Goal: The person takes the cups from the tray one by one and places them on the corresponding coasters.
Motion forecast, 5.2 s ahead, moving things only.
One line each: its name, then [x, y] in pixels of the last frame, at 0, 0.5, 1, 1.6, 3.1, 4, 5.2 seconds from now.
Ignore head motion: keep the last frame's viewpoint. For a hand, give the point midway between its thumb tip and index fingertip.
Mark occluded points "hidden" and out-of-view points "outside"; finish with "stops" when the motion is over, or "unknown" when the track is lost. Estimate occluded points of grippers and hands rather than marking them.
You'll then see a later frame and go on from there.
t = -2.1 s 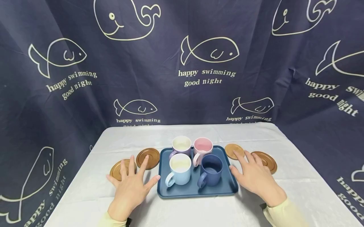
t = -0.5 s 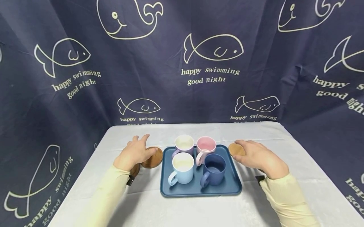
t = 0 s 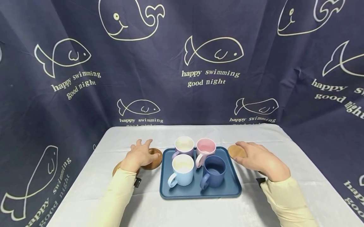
dark brown wooden coaster: [151, 159] [151, 159] [152, 158] [153, 159] [152, 153] [154, 146] [166, 138]
left hand: [158, 148] [160, 151] [161, 156] [161, 159] [160, 153] [162, 145] [174, 137]

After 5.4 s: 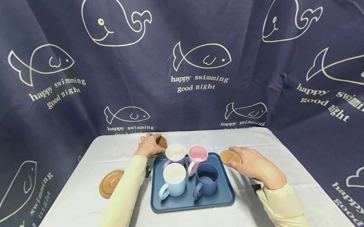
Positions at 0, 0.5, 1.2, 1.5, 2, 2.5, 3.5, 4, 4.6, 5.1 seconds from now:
left hand: [167, 143] [172, 142] [172, 144] [172, 144] [171, 143] [165, 140] [155, 144] [152, 149] [150, 148] [148, 153]

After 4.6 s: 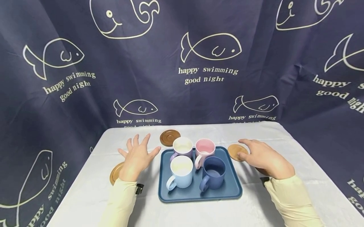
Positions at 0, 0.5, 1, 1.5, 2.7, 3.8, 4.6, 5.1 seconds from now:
small pale bamboo coaster: [238, 153] [238, 153] [238, 153] [238, 153] [236, 152] [236, 151] [226, 132] [216, 132]
left hand: [157, 141] [156, 147] [155, 148] [156, 148] [155, 150] stops
right hand: [243, 148] [243, 147] [243, 146] [241, 143] [237, 153] [237, 153] [226, 133] [216, 133]

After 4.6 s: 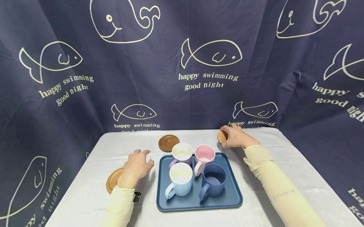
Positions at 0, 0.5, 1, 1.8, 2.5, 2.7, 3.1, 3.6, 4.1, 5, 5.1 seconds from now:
small pale bamboo coaster: [225, 137] [215, 137] [210, 139] [209, 140] stops
right hand: [226, 139] [215, 138] [210, 139] [209, 139] [207, 140] [207, 141] [207, 141] [207, 141] [209, 138] [223, 129] [224, 129]

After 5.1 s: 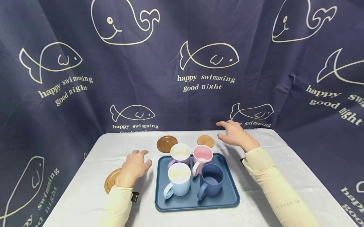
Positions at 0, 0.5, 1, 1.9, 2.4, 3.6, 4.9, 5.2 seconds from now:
golden brown wooden coaster: [118, 181] [118, 181] [118, 181] [118, 181] [118, 181] [120, 181] [129, 159] [134, 153]
left hand: [151, 157] [150, 157] [150, 156] [149, 155] [141, 156] [132, 177] [138, 155] [142, 150]
right hand: [221, 129] [226, 133] [234, 140] [239, 151] stops

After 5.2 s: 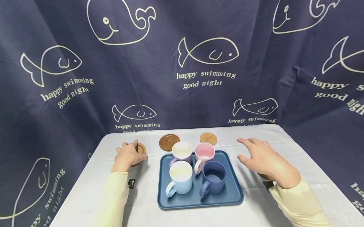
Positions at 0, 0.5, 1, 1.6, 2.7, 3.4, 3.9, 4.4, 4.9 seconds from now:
golden brown wooden coaster: [135, 153] [138, 144] [140, 143] stops
left hand: [144, 149] [145, 141] [148, 139] [149, 141] [149, 141] [147, 142] [145, 134] [144, 135] [146, 139]
right hand: [241, 148] [242, 147] [240, 147] [239, 149] [241, 148] [242, 148] [248, 145] [253, 144] [257, 145]

